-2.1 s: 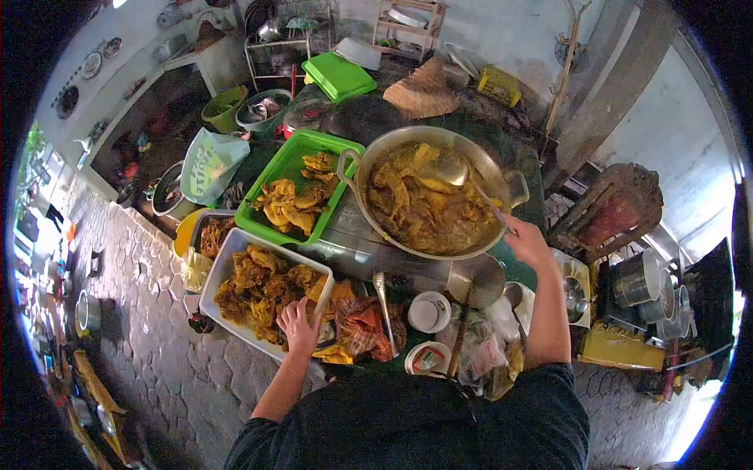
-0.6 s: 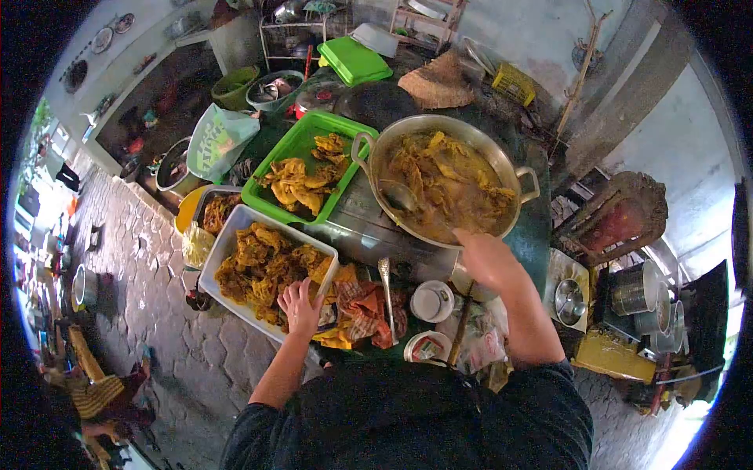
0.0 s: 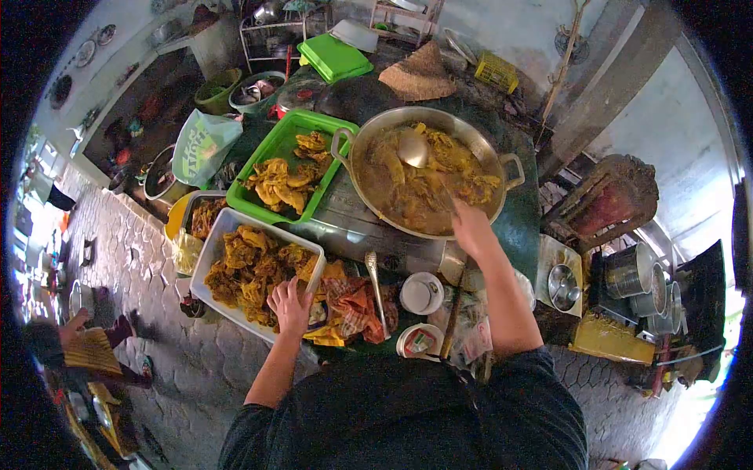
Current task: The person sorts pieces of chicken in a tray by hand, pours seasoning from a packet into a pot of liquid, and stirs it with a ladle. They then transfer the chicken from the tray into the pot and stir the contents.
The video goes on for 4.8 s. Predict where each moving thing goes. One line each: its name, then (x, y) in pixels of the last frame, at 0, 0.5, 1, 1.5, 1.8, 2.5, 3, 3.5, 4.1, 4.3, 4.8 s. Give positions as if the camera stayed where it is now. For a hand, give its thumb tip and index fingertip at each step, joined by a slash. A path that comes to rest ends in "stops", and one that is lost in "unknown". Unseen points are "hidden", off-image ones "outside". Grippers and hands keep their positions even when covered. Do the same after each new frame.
long metal ladle: (435, 177) (426, 196) (407, 213) (461, 211) (480, 227) (496, 194) (506, 202) (479, 202) (475, 198) (481, 192) (485, 196)
right hand: (456, 220)/(455, 203) (443, 234)/(442, 215) (430, 249)/(430, 234) (498, 256)/(488, 229) (521, 256)/(506, 240) (518, 223)/(514, 203) (516, 243)/(518, 223) (490, 217)/(494, 203) (486, 213)/(487, 203) (494, 212)/(491, 205) (499, 228)/(497, 218)

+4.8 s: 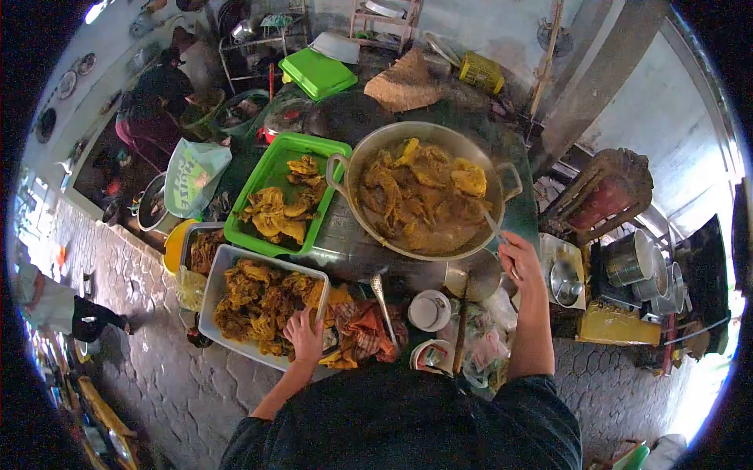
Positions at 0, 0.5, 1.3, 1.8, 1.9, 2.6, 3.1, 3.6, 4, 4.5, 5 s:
long metal ladle: (486, 214) (434, 231) (436, 237) (435, 239) (435, 238) (485, 237) (436, 254) (462, 212) (480, 223) (484, 227) (494, 294)
left hand: (320, 322)/(308, 309) (319, 322)/(306, 307) (376, 219)/(376, 217) (390, 213)/(384, 214) (389, 213)/(384, 213) (363, 329)/(358, 315) (361, 330)/(356, 328) (361, 327)/(355, 325) (351, 321)/(347, 318) (352, 319)/(352, 319) (356, 333)/(349, 331)
right hand: (503, 245)/(499, 234) (456, 273)/(455, 254) (458, 286)/(458, 264) (454, 288)/(455, 266) (454, 288)/(455, 266) (491, 278)/(494, 252) (474, 299)/(469, 277) (480, 274)/(478, 251) (488, 269)/(491, 246) (504, 281)/(506, 255) (489, 319)/(492, 312)

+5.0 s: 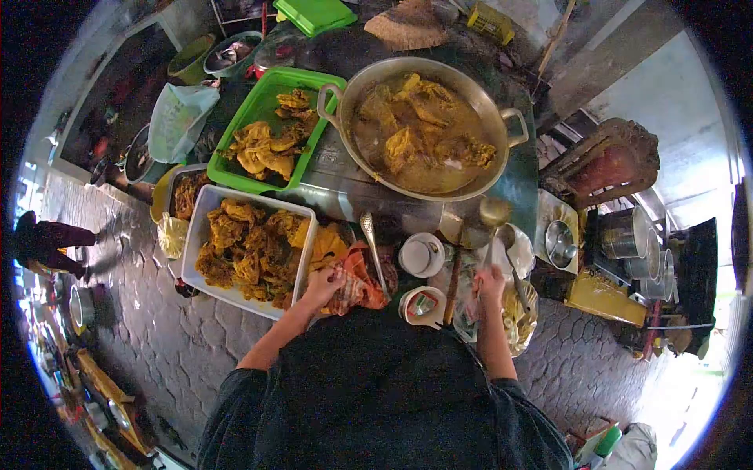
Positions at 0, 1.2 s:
long metal ladle: (491, 244) (465, 248)
red-orange checked cloth: (354, 282) (335, 284)
left hand: (343, 276)/(336, 274) (313, 276)/(308, 282)
right hand: (484, 269)/(487, 263) (378, 273)/(384, 266)

